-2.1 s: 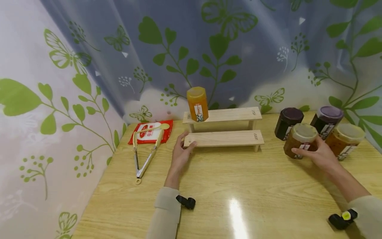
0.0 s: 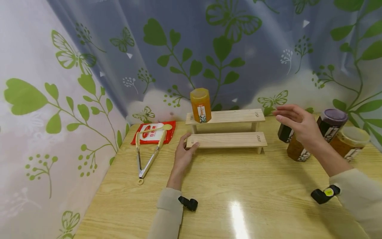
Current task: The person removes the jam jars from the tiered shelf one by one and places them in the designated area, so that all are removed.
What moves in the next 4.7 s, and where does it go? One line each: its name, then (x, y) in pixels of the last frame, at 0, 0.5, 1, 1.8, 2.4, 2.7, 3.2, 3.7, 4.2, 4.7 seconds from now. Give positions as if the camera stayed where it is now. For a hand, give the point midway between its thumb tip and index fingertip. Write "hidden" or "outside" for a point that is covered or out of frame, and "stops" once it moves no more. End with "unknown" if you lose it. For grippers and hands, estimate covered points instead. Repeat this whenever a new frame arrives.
bright orange jam jar with yellow lid: (201, 106) (201, 106) (201, 106) (201, 106) (201, 106) (204, 108) (214, 111) (228, 116) (243, 126) (264, 137)
right hand: (272, 113) (245, 113) (226, 114) (206, 107) (199, 105) (202, 106) (210, 110) (224, 114) (238, 123) (258, 134)

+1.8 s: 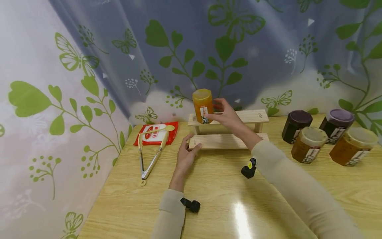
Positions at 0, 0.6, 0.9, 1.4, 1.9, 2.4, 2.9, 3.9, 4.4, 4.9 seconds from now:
bright orange jam jar with yellow lid: (204, 106) (204, 106) (207, 108) (217, 112) (231, 117) (247, 127) (268, 138) (323, 165) (340, 166) (343, 166)
right hand: (209, 108) (202, 105) (204, 107) (213, 111) (226, 115) (241, 124) (262, 135) (317, 158) (328, 157) (332, 160)

